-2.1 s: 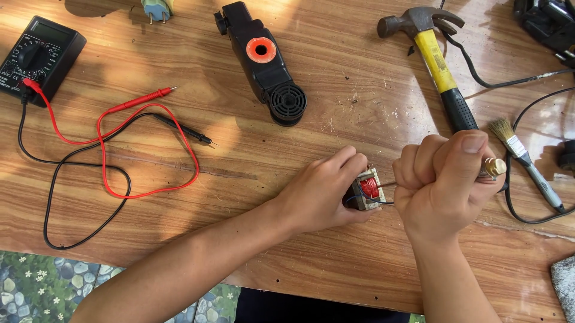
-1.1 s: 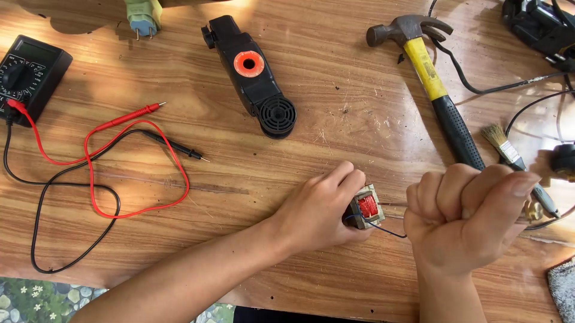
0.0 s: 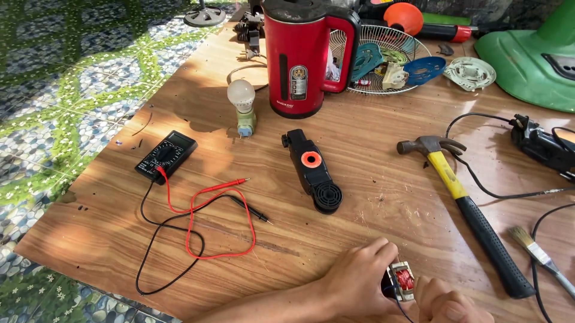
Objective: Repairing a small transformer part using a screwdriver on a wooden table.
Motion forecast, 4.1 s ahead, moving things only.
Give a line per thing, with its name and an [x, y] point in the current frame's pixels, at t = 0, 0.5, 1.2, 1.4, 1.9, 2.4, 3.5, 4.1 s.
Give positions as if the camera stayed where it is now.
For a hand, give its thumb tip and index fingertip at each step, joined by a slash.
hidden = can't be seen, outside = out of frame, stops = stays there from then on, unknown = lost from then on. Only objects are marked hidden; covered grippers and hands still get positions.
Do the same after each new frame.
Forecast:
clear-handled screwdriver with brass cap: [442, 307] [456, 318] outside outside [462, 307] outside [440, 318] outside
left hand: [410, 304]/[389, 265] [409, 304]/[389, 265] [409, 307]/[392, 268] [406, 312]/[392, 264] [405, 312]/[391, 266] [408, 312]/[393, 266] [406, 318]/[393, 267] outside/[396, 272]
right hand: [442, 290]/[439, 316] [459, 294]/outside outside outside [506, 306]/[469, 318] outside outside outside

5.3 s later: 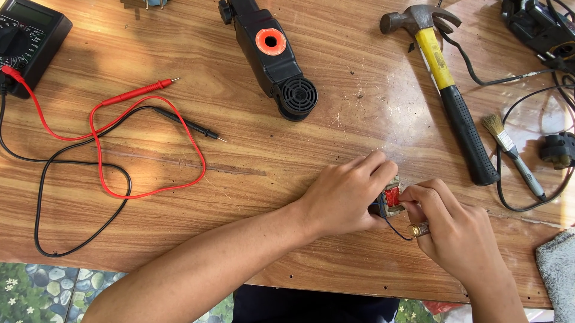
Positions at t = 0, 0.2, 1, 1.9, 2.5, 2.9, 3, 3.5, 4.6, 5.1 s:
small transformer with red coil: [389, 198] [389, 199] [389, 196] [386, 196] [385, 206] [379, 215] [377, 218] [384, 210] stops
clear-handled screwdriver with brass cap: [417, 229] [423, 237] [463, 248] [439, 222] [423, 206] [436, 215] [434, 215] [423, 210] [553, 240] [497, 226]
left hand: [381, 222]/[381, 181] [383, 226]/[381, 182] [386, 225]/[379, 182] [390, 225]/[378, 185] [385, 224]/[380, 190] [379, 226]/[375, 193] [379, 224]/[375, 192] [384, 229]/[377, 191] [379, 237]/[381, 200] [380, 229]/[381, 202]
right hand: [420, 208]/[408, 198] [418, 209]/[413, 201] [442, 218]/[440, 217] outside [403, 204]/[402, 198] [395, 214]/[412, 205] [395, 218]/[410, 203] [402, 199]/[408, 201] outside/[558, 250] outside/[480, 236]

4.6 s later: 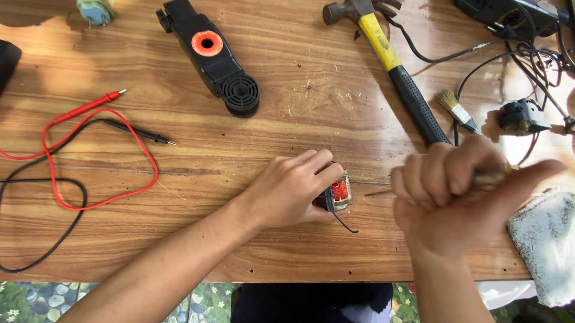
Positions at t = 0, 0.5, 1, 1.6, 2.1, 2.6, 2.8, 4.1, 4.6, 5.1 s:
clear-handled screwdriver with brass cap: [445, 184] [401, 180] [401, 185] [416, 174] [424, 180] [413, 168] [411, 179] [396, 169] [398, 178] [401, 191]
right hand: [547, 175]/[463, 196] [453, 167]/[401, 196] [453, 167]/[411, 194] [487, 143]/[434, 175] [490, 164]/[423, 188] [483, 144]/[431, 177] [475, 160]/[434, 189] [418, 152]/[412, 153] unknown

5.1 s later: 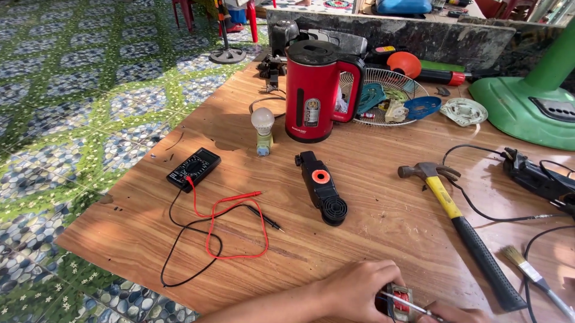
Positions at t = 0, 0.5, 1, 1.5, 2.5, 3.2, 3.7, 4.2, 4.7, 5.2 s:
clear-handled screwdriver with brass cap: outside outside outside outside outside outside [457, 320] outside outside outside

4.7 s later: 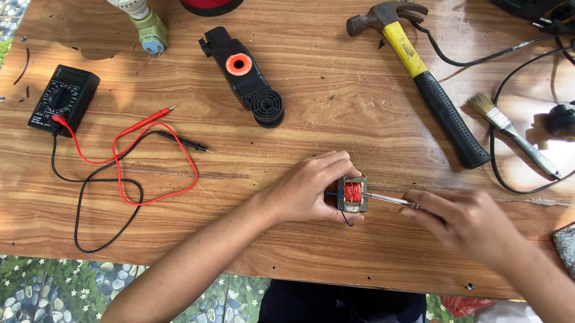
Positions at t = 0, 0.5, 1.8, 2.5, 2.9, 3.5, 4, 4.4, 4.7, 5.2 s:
small transformer with red coil: [352, 194] [351, 193] [346, 194] [346, 200] [345, 197] [338, 171] [332, 165] [330, 165] [326, 164] [347, 196]
clear-handled screwdriver with brass cap: [411, 204] [409, 207] [399, 210] [398, 217] [395, 217] [395, 199] [382, 194] [377, 198] [436, 198] [422, 220]
left hand: [360, 222]/[354, 182] [360, 220]/[353, 181] [364, 223]/[340, 183] [363, 230]/[351, 182] [363, 229]/[348, 182] [359, 204]/[342, 149] [354, 189]/[340, 151] [352, 186]/[339, 152] [344, 186]/[337, 154] [357, 233]/[354, 186]
right hand: [406, 216]/[404, 197] [402, 216]/[403, 196] [394, 209]/[413, 221] [396, 214]/[422, 242] [395, 212]/[413, 242] [384, 197]/[405, 226] [371, 194]/[394, 226] [366, 194]/[388, 229] [432, 196]/[432, 238] [414, 227]/[416, 222]

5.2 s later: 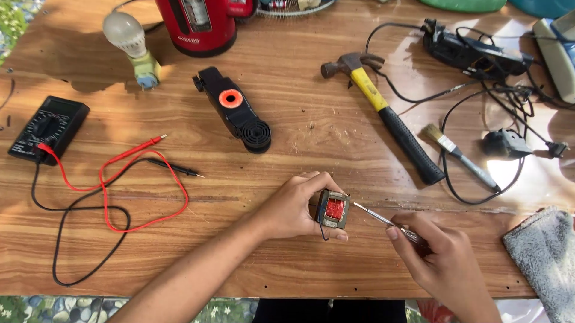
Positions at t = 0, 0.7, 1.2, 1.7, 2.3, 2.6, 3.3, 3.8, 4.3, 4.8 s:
small transformer with red coil: [332, 209] [337, 221] [337, 217] [340, 219] [340, 217] [340, 214] [338, 212] [336, 205] stops
clear-handled screwdriver with brass cap: [396, 227] [388, 242] [389, 235] [391, 237] [380, 226] [377, 232] [357, 216] [401, 203] [409, 221] [404, 221]
left hand: [344, 241]/[338, 200] [348, 243]/[336, 207] [351, 237]/[336, 204] [355, 232]/[340, 205] [353, 232]/[339, 204] [354, 234]/[339, 200] [350, 237]/[338, 201] [344, 237]/[342, 192] [338, 218]/[344, 200] [341, 219]/[337, 206]
right hand: [390, 234]/[392, 230] [395, 238]/[389, 227] [392, 233]/[386, 221] [395, 230]/[388, 222] [382, 229]/[374, 216] [375, 234]/[383, 233] [352, 226]/[357, 219] [401, 205]/[403, 212] [385, 222]/[376, 210] [382, 221]/[374, 215]

